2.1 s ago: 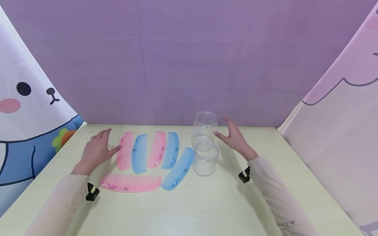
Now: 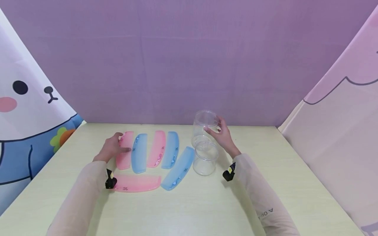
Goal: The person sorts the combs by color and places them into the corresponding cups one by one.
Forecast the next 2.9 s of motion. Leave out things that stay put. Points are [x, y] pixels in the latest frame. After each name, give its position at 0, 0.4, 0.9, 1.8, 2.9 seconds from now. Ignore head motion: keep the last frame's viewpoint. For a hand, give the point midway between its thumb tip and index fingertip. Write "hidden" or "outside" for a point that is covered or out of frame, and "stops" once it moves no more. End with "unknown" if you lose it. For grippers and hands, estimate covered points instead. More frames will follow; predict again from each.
pink comb: [125, 151] [124, 151] [123, 151] [120, 148] [129, 126]
left hand: [124, 142] [125, 143] [124, 143] [115, 134] [121, 117]

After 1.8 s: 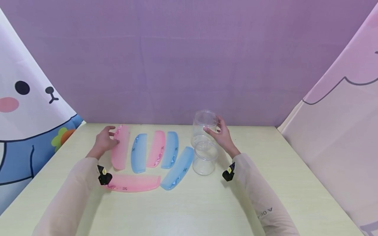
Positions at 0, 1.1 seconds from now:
pink comb: [120, 148] [129, 126]
left hand: [115, 134] [121, 117]

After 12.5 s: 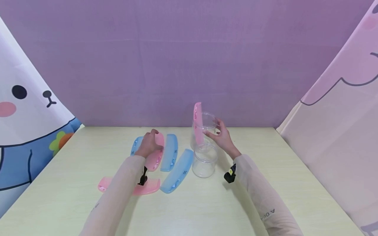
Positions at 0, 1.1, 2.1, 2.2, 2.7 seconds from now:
pink comb: [156, 153] [156, 151] [156, 139] [157, 137] [161, 124]
left hand: [159, 140] [153, 135] [152, 123] [152, 121] [155, 109]

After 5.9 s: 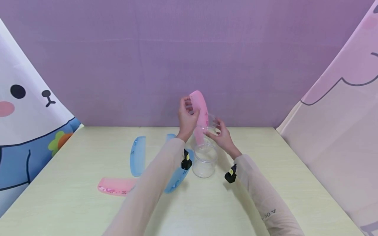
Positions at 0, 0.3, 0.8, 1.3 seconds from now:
pink comb: [201, 111] [201, 115] [201, 119] [201, 124]

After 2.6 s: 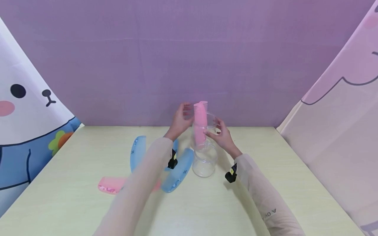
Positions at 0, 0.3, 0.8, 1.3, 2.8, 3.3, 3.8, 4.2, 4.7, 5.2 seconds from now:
pink comb: [121, 186] [121, 186] [121, 186] [121, 186] [121, 186] [129, 188] [130, 187] [130, 185] [129, 179] [138, 168]
left hand: [191, 111] [187, 115] [182, 129] [173, 146] [149, 185] [149, 186] [148, 185] [147, 180] [147, 172] [156, 155]

